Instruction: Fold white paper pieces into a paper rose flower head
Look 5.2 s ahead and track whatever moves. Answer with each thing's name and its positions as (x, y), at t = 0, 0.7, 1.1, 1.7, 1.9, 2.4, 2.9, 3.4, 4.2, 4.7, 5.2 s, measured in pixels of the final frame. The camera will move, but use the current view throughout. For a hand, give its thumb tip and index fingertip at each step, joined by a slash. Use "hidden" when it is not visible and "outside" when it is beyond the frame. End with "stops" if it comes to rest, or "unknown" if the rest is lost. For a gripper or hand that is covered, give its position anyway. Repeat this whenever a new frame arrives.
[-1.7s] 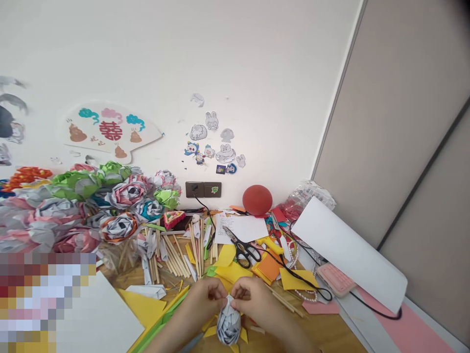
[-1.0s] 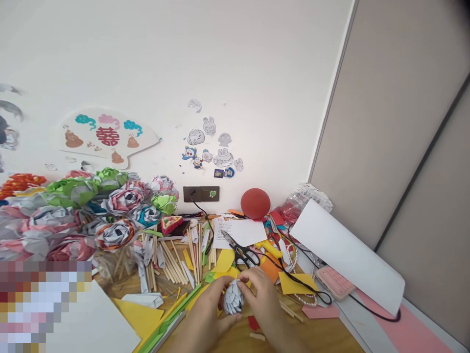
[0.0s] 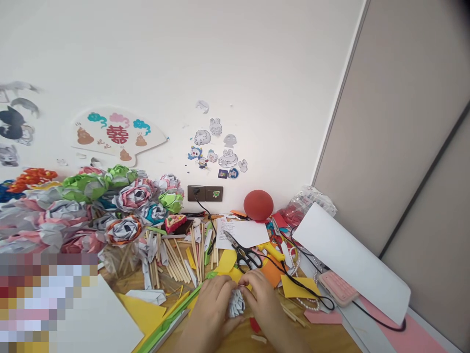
white paper rose with yellow petals: (236, 303) (234, 303) (227, 296) (219, 290) (225, 290) (232, 283) (229, 292) (229, 291) (234, 321) (235, 329) (234, 305)
left hand: (236, 315)/(240, 289) (228, 296)/(232, 285) (225, 292)/(228, 279) (228, 282)/(228, 279) (224, 282)/(229, 277) (226, 276)/(226, 280) (231, 279)/(227, 286) (229, 278)/(227, 277) (237, 296)/(228, 299) (230, 307)/(224, 308) (232, 322)/(240, 285)
right hand: (245, 284)/(239, 289) (240, 288)/(232, 298) (236, 297)/(225, 288) (238, 288)/(230, 285) (234, 287)/(228, 289) (241, 277)/(234, 279) (240, 279)/(237, 268) (237, 279)/(233, 278) (233, 295)/(238, 294) (235, 307)/(233, 302) (238, 291)/(237, 289)

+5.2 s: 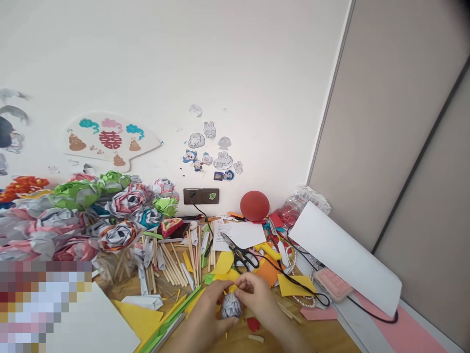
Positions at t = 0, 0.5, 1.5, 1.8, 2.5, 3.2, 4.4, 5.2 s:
white paper rose with yellow petals: (231, 306) (231, 302) (225, 303) (227, 303) (222, 297) (223, 294) (234, 296) (223, 297)
thin wooden stick: (283, 307) (283, 307) (283, 307) (283, 307) (283, 307) (283, 307) (283, 307) (267, 295)
left hand: (229, 323)/(237, 286) (231, 317)/(236, 284) (230, 303)/(227, 286) (231, 304)/(229, 288) (231, 296)/(227, 281) (228, 293)/(228, 274) (233, 308)/(233, 282) (224, 295)/(224, 280)
right hand: (236, 292)/(234, 290) (239, 289)/(231, 294) (232, 300)/(220, 290) (228, 309)/(220, 294) (241, 296)/(228, 287) (235, 281)/(233, 276) (240, 273)/(242, 271) unknown

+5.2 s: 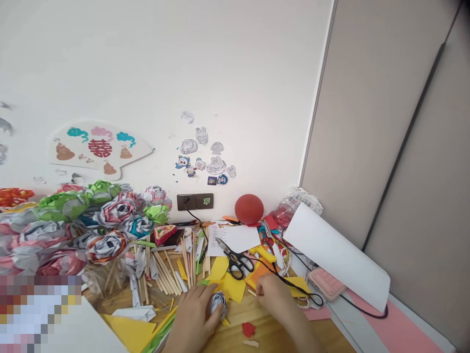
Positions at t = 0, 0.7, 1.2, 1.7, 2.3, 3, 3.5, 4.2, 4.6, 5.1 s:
white paper rose with yellow petals: (218, 304) (227, 298) stops
thin wooden stick: (261, 299) (249, 290) hidden hidden hidden hidden hidden (248, 296) stops
left hand: (219, 302)/(219, 287) (225, 307)/(227, 286) (224, 305)/(228, 289) (225, 308)/(228, 291) (226, 308)/(227, 291) (227, 308)/(228, 291) (228, 307)/(228, 291) (229, 307)/(229, 290) (227, 307)/(228, 290) (225, 307)/(226, 289)

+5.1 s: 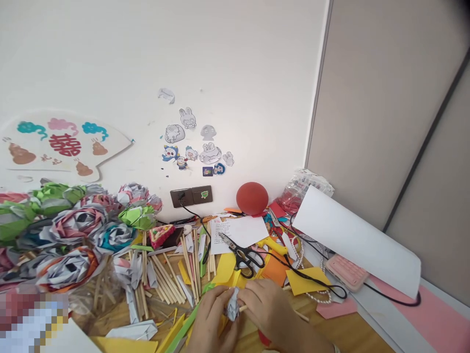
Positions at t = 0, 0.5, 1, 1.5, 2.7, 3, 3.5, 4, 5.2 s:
thin wooden stick: (262, 300) (262, 303) (263, 299) (263, 299) (263, 299) (264, 296) (264, 296) (264, 298) (258, 271)
right hand: (242, 296)/(241, 304) (243, 297)/(239, 300) (243, 295)/(241, 303) (243, 295)/(241, 303) (242, 294)/(240, 300) (243, 291)/(242, 297) (244, 292)/(242, 301) (244, 291)/(243, 301) (251, 270)/(248, 272)

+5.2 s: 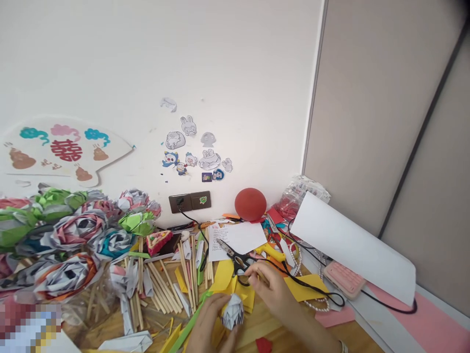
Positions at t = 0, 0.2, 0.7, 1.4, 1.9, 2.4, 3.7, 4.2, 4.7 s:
thin wooden stick: (257, 277) (260, 277) (254, 306) hidden hidden hidden hidden hidden hidden
left hand: (236, 321)/(232, 299) (233, 315)/(225, 296) (230, 315)/(220, 304) (233, 316)/(219, 309) (234, 319)/(223, 303) (232, 319)/(226, 303) stops
right hand: (249, 276)/(246, 279) (256, 272)/(249, 276) (242, 299)/(234, 302) (242, 301)/(235, 298) (242, 299)/(240, 305) (243, 299)/(242, 308) (243, 299)/(240, 301) (244, 297)/(241, 303) (244, 296)/(242, 304)

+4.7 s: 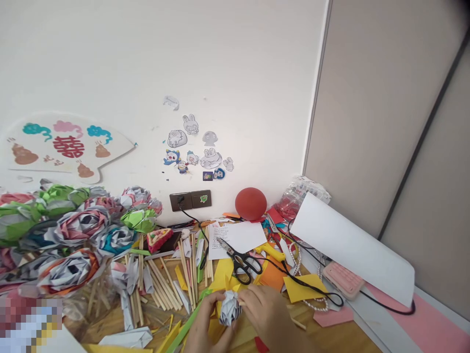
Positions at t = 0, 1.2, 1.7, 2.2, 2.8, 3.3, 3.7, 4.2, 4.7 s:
thin wooden stick: hidden (255, 302) (252, 312) (254, 305) stops
left hand: (232, 315)/(226, 299) (230, 309)/(218, 285) (229, 311)/(222, 288) (233, 315)/(223, 285) (234, 313)/(224, 284) (234, 317)/(226, 288) (231, 316)/(225, 288) (234, 318)/(227, 289) (232, 312)/(222, 284)
right hand: (244, 294)/(242, 302) (246, 294)/(237, 284) (242, 299)/(236, 302) (241, 294)/(237, 299) (244, 296)/(238, 301) (245, 293)/(241, 306) (243, 291)/(242, 304) stops

